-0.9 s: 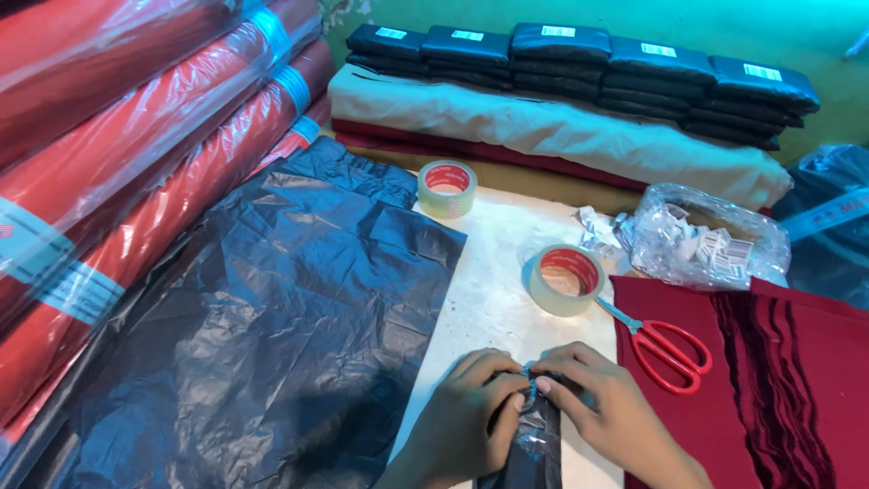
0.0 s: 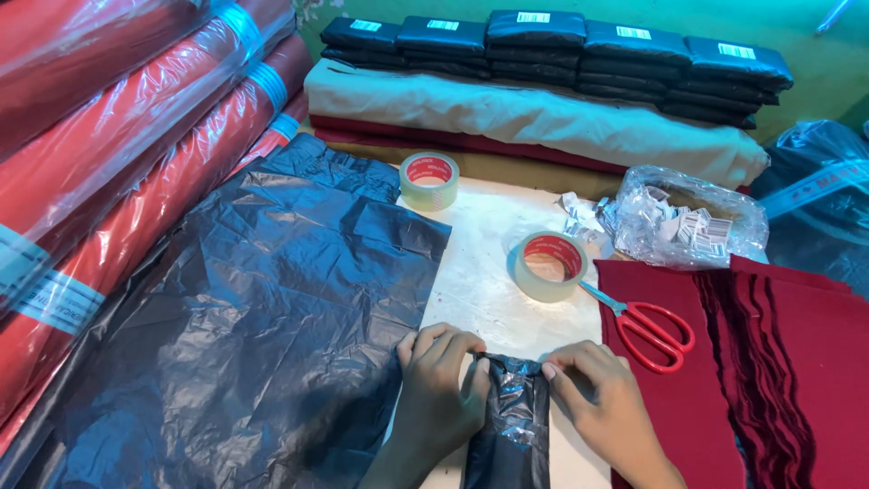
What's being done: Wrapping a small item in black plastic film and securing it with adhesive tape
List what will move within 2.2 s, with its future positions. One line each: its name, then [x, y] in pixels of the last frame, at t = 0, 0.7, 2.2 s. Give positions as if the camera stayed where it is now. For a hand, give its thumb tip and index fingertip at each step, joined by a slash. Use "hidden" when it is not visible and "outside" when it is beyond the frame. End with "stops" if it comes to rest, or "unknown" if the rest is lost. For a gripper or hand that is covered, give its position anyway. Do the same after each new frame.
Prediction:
small black plastic-wrapped package: [511, 427] [510, 422] [524, 414]
left hand: [481, 367]/[482, 354] [503, 356]/[508, 348] [519, 374]/[515, 388]
right hand: [547, 371]/[542, 369] [557, 386]/[546, 360] [546, 388]/[544, 376]

